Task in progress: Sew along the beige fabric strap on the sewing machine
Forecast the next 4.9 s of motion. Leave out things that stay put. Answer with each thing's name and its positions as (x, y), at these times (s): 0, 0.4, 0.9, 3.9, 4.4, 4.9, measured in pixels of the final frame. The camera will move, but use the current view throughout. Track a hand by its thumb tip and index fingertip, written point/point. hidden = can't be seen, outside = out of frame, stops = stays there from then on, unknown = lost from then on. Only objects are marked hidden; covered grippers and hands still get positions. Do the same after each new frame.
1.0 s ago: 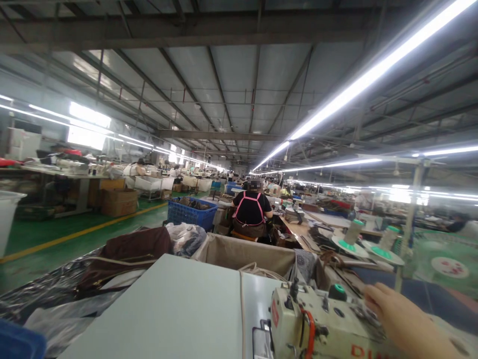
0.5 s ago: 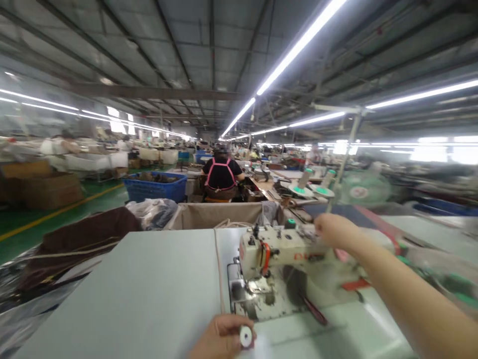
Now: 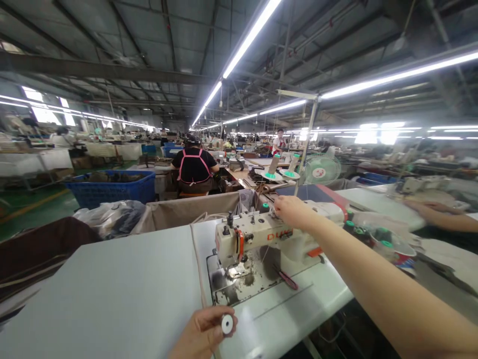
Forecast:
pink thread snips: (287, 279) (287, 279) (287, 279) (290, 222) (282, 219) (261, 314)
silver bobbin: (227, 324) (225, 314) (225, 322) hidden hidden (222, 345)
left hand: (222, 326)/(230, 310) (222, 314)/(230, 305) (219, 321)/(229, 309) unknown
right hand: (277, 211)/(280, 209) (278, 212)/(282, 209) (277, 210)/(279, 207) (297, 229)/(296, 230) (287, 222)/(290, 226) (251, 329)/(244, 323)

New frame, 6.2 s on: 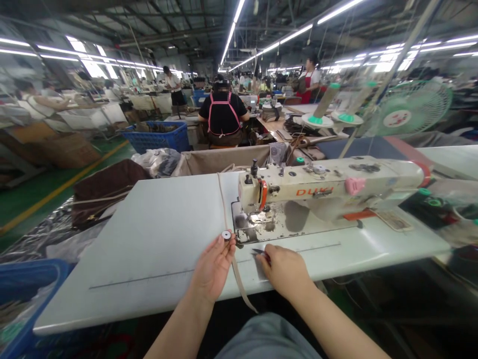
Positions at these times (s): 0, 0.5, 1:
pink thread snips: (261, 253) (282, 270) (263, 261)
right hand: (261, 254)/(266, 258) (281, 260)/(284, 273) (266, 261)/(265, 263)

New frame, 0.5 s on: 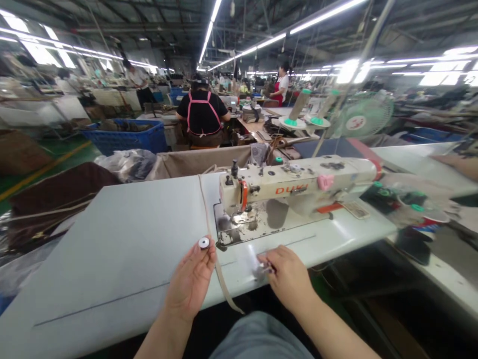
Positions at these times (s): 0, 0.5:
pink thread snips: (265, 267) (247, 261)
right hand: (264, 258)/(267, 269) (249, 261)/(249, 262)

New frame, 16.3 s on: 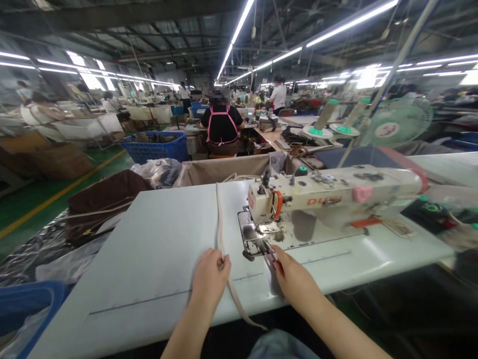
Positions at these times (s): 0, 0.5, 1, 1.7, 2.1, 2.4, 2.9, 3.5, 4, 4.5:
pink thread snips: (270, 253) (262, 242) (249, 259) (261, 260) (246, 262) (247, 259) (257, 260) (249, 263) stops
beige fabric strap: (222, 253) (204, 252) (207, 258) (219, 256) (233, 257) (233, 257) (232, 258) (237, 259) (239, 259) (234, 257)
left hand: (225, 256)/(221, 268) (211, 253)/(208, 267) (215, 268)/(213, 256) (225, 257)/(223, 246) (241, 263)/(238, 250) unknown
right hand: (278, 261)/(270, 248) (268, 248)/(265, 244) (259, 259)/(251, 260) (257, 262)/(259, 263) (254, 263)/(250, 262) (252, 261)/(247, 258) (250, 262)/(248, 260) (248, 264)/(241, 269) (252, 263)/(252, 271) (252, 261)/(257, 266)

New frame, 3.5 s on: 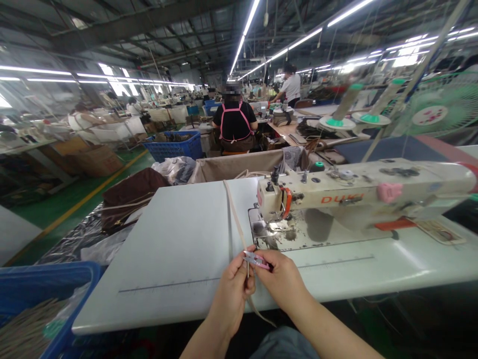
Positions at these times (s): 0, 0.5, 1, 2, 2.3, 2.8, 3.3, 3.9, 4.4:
pink thread snips: (257, 260) (262, 257) (259, 258) (316, 242) (341, 214) stops
beige fabric strap: (245, 255) (247, 255) (241, 253) (237, 254) (247, 257) (255, 259) (265, 257) (274, 252) (279, 247)
left hand: (251, 257)/(254, 251) (250, 257)/(252, 253) (244, 255)/(244, 245) (238, 258)/(240, 255) (247, 264)/(248, 261) (255, 265)/(258, 257) (268, 260)/(269, 253) (290, 295)/(293, 263) (251, 250)/(241, 229)
right hand: (257, 261)/(250, 265) (260, 260)/(260, 268) (260, 258)/(265, 264) (320, 239)/(310, 241) (351, 222)/(347, 219) (333, 170)/(330, 166) (301, 281)/(277, 275) (283, 277)/(271, 261) (279, 267)/(271, 254)

